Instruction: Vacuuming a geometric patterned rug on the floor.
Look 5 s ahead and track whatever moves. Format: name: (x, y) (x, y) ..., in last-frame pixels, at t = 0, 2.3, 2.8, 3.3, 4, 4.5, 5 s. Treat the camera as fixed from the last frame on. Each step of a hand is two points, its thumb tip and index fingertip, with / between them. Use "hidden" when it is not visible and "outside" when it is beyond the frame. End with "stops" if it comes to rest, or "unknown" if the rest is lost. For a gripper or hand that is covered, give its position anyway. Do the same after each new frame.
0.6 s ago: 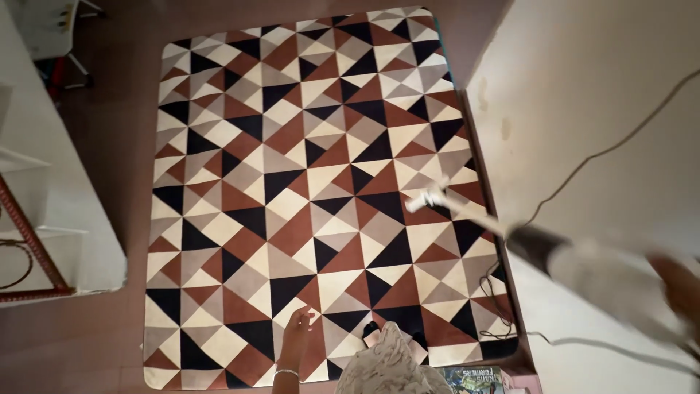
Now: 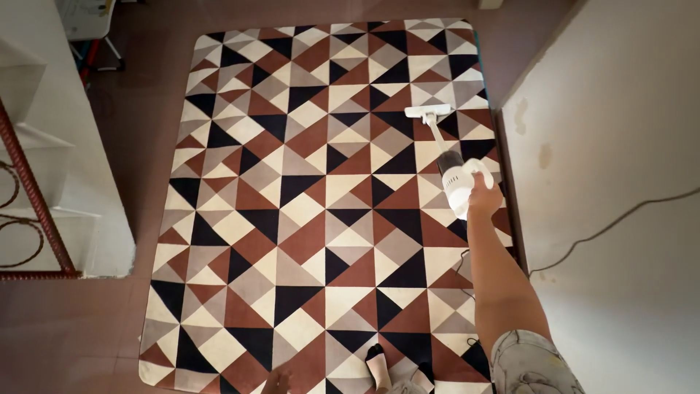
white stick vacuum cleaner: (451, 164) hidden (415, 132) (411, 161) (449, 264) (486, 356) (497, 309)
left hand: (288, 365)/(293, 355) (282, 330)/(287, 323) unknown

